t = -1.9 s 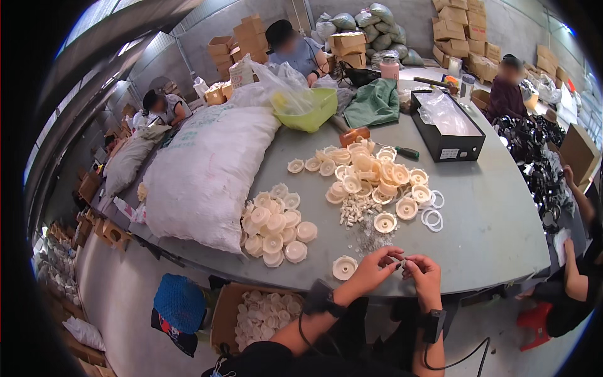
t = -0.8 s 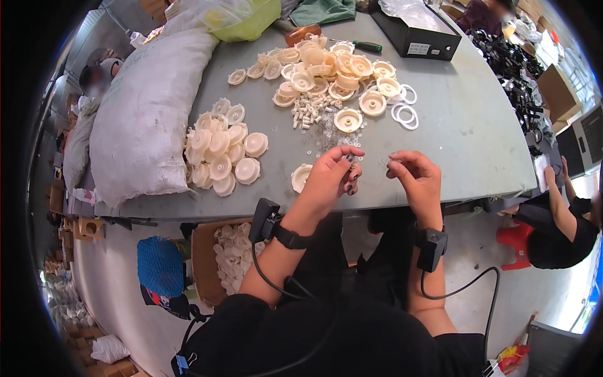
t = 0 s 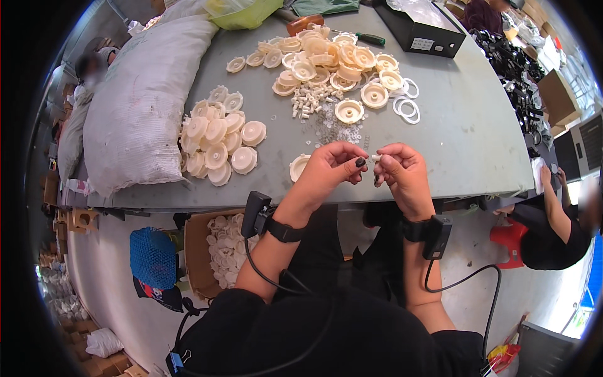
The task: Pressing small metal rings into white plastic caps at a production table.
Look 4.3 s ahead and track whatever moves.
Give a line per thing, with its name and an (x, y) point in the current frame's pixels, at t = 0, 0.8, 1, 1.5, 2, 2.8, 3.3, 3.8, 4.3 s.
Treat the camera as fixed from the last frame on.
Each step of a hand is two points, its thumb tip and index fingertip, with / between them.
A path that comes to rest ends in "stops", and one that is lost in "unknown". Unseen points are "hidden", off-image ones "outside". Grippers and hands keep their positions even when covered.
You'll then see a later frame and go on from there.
white plastic cap: (300, 168) (303, 171) (306, 173) (313, 172) (320, 163) (386, 155) (375, 165) (311, 154) (304, 161)
small white plastic pin: (376, 157) (372, 168) (352, 176) hidden hidden hidden hidden hidden hidden
left hand: (361, 160)/(364, 155) (312, 181)/(295, 155) (314, 183)/(299, 161) (317, 182)/(308, 160) (330, 175)/(325, 159) (376, 168)/(379, 151) (374, 173)/(376, 160) (313, 154)/(317, 145) (308, 164)/(315, 146)
right hand: (384, 157)/(380, 152) (380, 173)/(376, 167) (361, 181)/(355, 176) (325, 181)/(319, 176) (338, 170)/(335, 167) (389, 167)/(397, 157) (381, 172)/(386, 163) (385, 153)/(386, 148) (367, 153)/(370, 150)

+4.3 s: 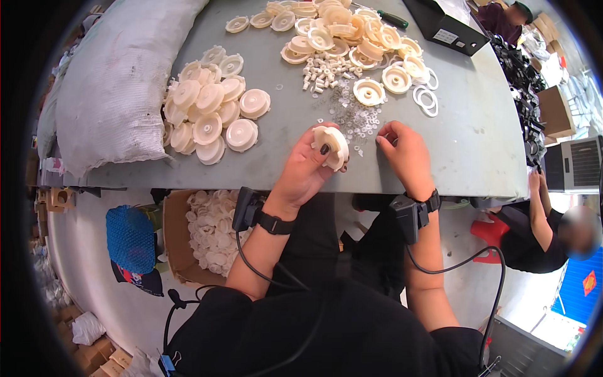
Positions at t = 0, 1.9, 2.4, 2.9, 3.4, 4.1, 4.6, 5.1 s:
white plastic cap: (331, 148) (341, 196) (265, 127) (192, 80) (181, 89) stops
white plastic cap: (368, 91) (368, 91) (368, 91) (368, 91) (368, 91) (282, 87) hidden hidden
left hand: (325, 148)/(332, 127) (336, 183)/(341, 159) (258, 131)/(252, 101) (205, 97)/(191, 77) (303, 123)/(300, 99) (256, 103)/(270, 77) unknown
right hand: (382, 140)/(385, 137) (362, 199)/(366, 190) (387, 171)/(383, 169) (389, 169)/(384, 167) (394, 122)/(396, 106) (362, 141)/(350, 130) (248, 308)/(229, 279) (279, 313)/(275, 286)

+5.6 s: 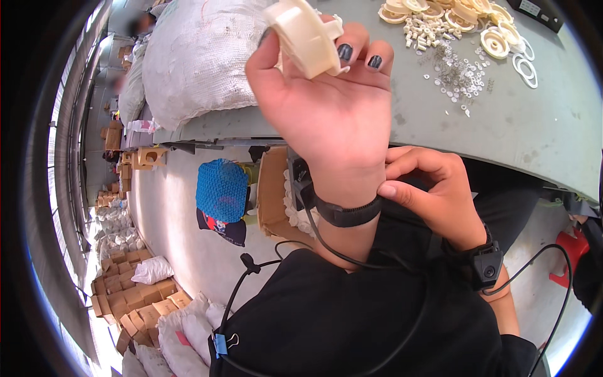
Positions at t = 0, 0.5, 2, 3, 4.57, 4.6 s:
white plastic cap: (306, 38) (363, 41) (410, 42) (474, 65) (143, 211) (164, 188)
left hand: (267, 46)/(293, 15) (327, 33)/(348, 21) (368, 28)/(393, 21) (441, 42)/(478, 38) unknown
right hand: (385, 190)/(385, 180) (432, 136)/(428, 135) (393, 183)/(389, 149) (420, 212)/(412, 162) (452, 246)/(445, 244) (451, 237)/(432, 237)

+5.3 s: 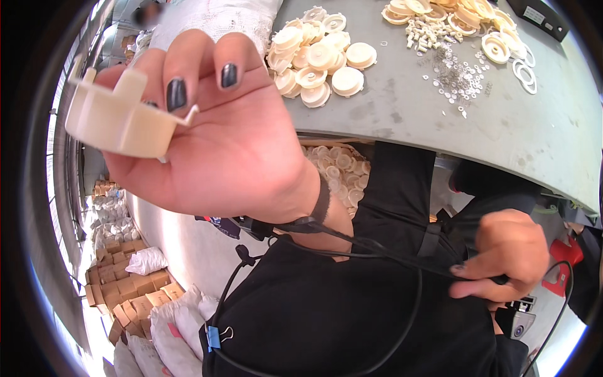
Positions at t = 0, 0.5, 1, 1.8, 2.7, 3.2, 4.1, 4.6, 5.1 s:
white plastic cap: (124, 118) (56, 208) hidden hidden hidden hidden (358, 14) (451, 75) (442, 89)
left hand: (106, 151)/(101, 92) (67, 124)/(75, 97) (56, 151)/(123, 105) (73, 261)/(153, 203) (57, 265)/(123, 250) unknown
right hand: (444, 295)/(457, 272) (440, 222)/(448, 204) (405, 191)/(405, 178) (364, 228)/(377, 112) (389, 223)/(362, 186) (383, 237)/(359, 215) (404, 221)/(376, 139) (511, 99)/(502, 88) (540, 93)/(536, 86)

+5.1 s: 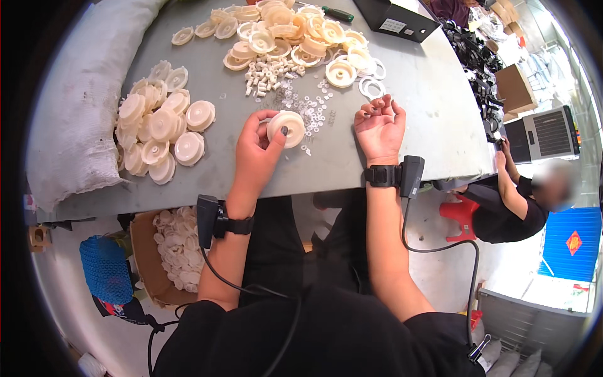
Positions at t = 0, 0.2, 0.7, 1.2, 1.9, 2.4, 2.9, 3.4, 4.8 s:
white plastic cap: (286, 129) (290, 133) (304, 149) stops
left hand: (283, 130)/(277, 115) (288, 134)/(285, 120) (320, 149)/(309, 137) (374, 182)/(356, 180) (388, 210)/(384, 202) (400, 220)/(384, 214) (391, 213)/(383, 221) (345, 181)/(343, 194) (393, 222)/(381, 216)
right hand: (394, 103)/(389, 98) (391, 101)/(387, 97) (392, 102)/(387, 97) (395, 103)/(388, 97) (475, 138)/(473, 129) (481, 142)/(480, 138) (485, 130)/(484, 130) (519, 147)/(522, 153) (427, 88)/(419, 87)

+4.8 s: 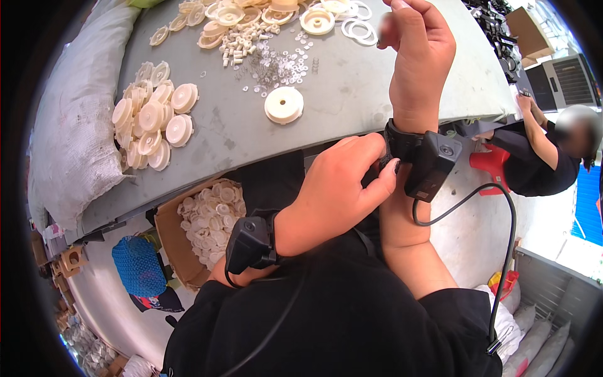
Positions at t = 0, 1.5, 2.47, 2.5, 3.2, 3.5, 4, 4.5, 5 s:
white plastic cap: (284, 105) (284, 105) (284, 105) (284, 105) (286, 105) (266, 88) (290, 73) (283, 65) (280, 65)
small metal spring: (315, 66) (315, 66) (315, 66) (315, 66) hidden hidden hidden hidden (322, 77)
left hand: (392, 169)/(376, 163) (389, 153)/(385, 141) (241, 110)/(295, 86) (228, 109)/(282, 79) (293, 117)/(279, 91) (263, 89)/(270, 77) (274, 75)/(284, 66) (266, 72)/(276, 60) (264, 69)/(275, 57)
right hand: (397, 3)/(388, 5) (375, 48)/(368, 48) (404, 53)/(371, 31) (399, 52)/(369, 34) (319, 72)/(326, 60) (316, 71)/(325, 68) (307, 81)/(303, 77) (313, 109)/(317, 96) (318, 87)/(322, 80)

